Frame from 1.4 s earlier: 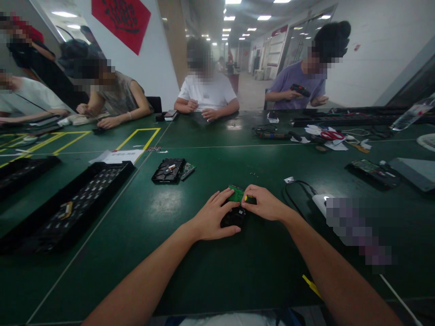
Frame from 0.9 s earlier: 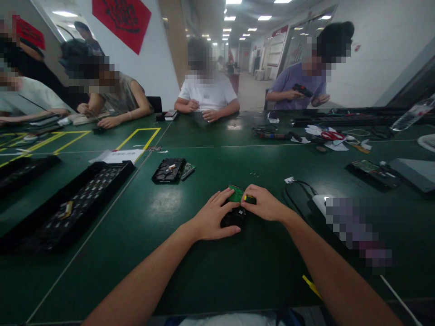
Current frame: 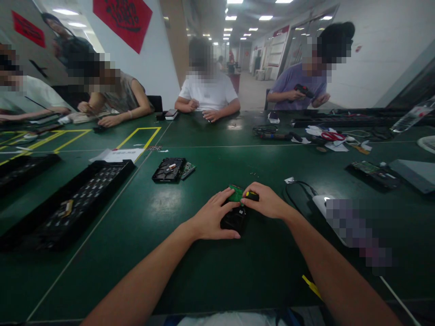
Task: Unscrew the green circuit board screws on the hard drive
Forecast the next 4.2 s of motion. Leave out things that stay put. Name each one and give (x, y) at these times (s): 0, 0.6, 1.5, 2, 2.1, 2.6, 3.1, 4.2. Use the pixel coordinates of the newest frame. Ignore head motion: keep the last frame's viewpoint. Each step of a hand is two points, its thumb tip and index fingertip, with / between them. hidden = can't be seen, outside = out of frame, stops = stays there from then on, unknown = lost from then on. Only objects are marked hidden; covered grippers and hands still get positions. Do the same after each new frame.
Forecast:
small yellow and black screwdriver: (250, 196) (267, 170) (263, 176) (262, 176) (262, 176) (261, 177) stops
left hand: (238, 239)/(241, 203) (246, 223)/(241, 193) (248, 225)/(246, 195) unknown
right hand: (244, 198)/(244, 196) (262, 173)/(267, 163) (259, 177)/(264, 166) (258, 178)/(263, 166) (257, 178)/(263, 166) (256, 178)/(262, 166) (257, 181)/(258, 168) (260, 180)/(258, 167)

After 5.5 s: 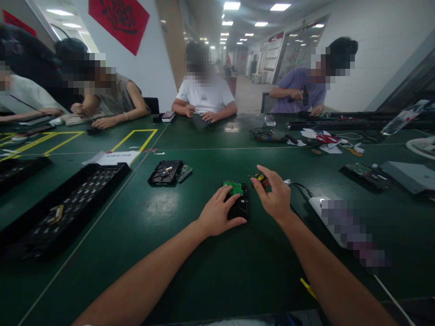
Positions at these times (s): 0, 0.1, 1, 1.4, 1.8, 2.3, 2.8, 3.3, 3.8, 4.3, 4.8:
small yellow and black screwdriver: (259, 179) (259, 179) (245, 180) (248, 174) (244, 174) (247, 176) (242, 175) (244, 175) (243, 178) (245, 174) (248, 171)
left hand: (246, 223)/(241, 194) (246, 223)/(241, 194) (246, 223)/(241, 194) (245, 219)/(239, 193) (244, 216)/(238, 191) (244, 218)/(238, 191) (244, 217)/(238, 191) (243, 217)/(239, 191) (243, 217)/(238, 191) (243, 216)/(238, 191) (235, 199)/(226, 180)
right hand: (255, 181)/(257, 166) (254, 181)/(257, 166) (243, 177)/(239, 174) (247, 167)/(245, 171) (249, 166)/(240, 166) (243, 167)/(246, 167) (240, 167)/(240, 171) (242, 162)/(237, 171) (238, 172)/(245, 174) (242, 163)/(239, 172) (244, 160)/(244, 167)

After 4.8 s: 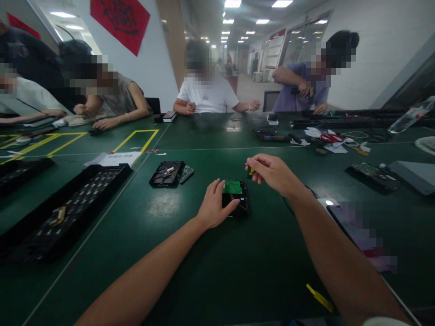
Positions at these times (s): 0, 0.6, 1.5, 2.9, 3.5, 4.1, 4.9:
left hand: (237, 201)/(227, 181) (236, 202)/(228, 184) (232, 199)/(227, 186) (231, 197)/(226, 185) (231, 197)/(226, 185) (237, 206)/(235, 191) (236, 206)/(236, 191)
right hand: (246, 161)/(246, 169) (244, 162)/(244, 171) (244, 161)/(244, 170) (243, 163)/(243, 172) (242, 165)/(241, 174) (244, 167)/(238, 174) (246, 166)/(246, 166)

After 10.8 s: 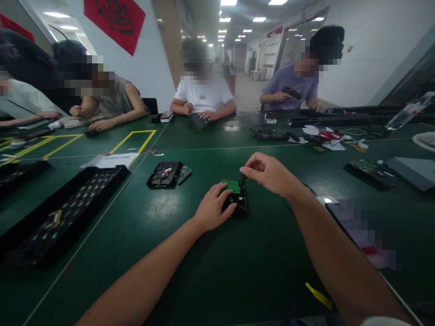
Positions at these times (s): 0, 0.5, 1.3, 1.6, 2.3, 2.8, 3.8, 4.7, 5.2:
small yellow and black screwdriver: (243, 178) (242, 176) (244, 173) (243, 176) (243, 176) (244, 176) (243, 176) (247, 170) (250, 170)

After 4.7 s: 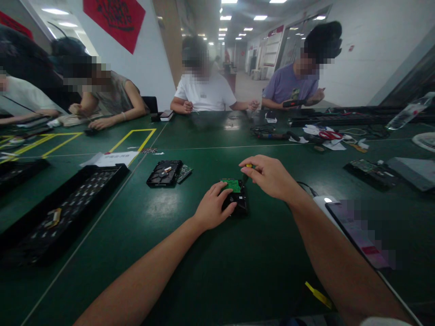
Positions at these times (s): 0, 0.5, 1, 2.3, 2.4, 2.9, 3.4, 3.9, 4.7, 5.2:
small yellow and black screwdriver: (248, 169) (250, 169) (255, 170) (244, 170) (245, 169) (249, 170) (249, 167) (244, 170) (243, 174) (245, 177)
right hand: (244, 168)/(239, 168) (240, 170)/(250, 171) (242, 161)/(256, 168) (236, 167)/(246, 172) (237, 165)/(248, 173) (240, 163)/(243, 171) (243, 161)/(251, 170) (242, 165)/(239, 165) (242, 164)/(240, 168) (238, 169)/(246, 169)

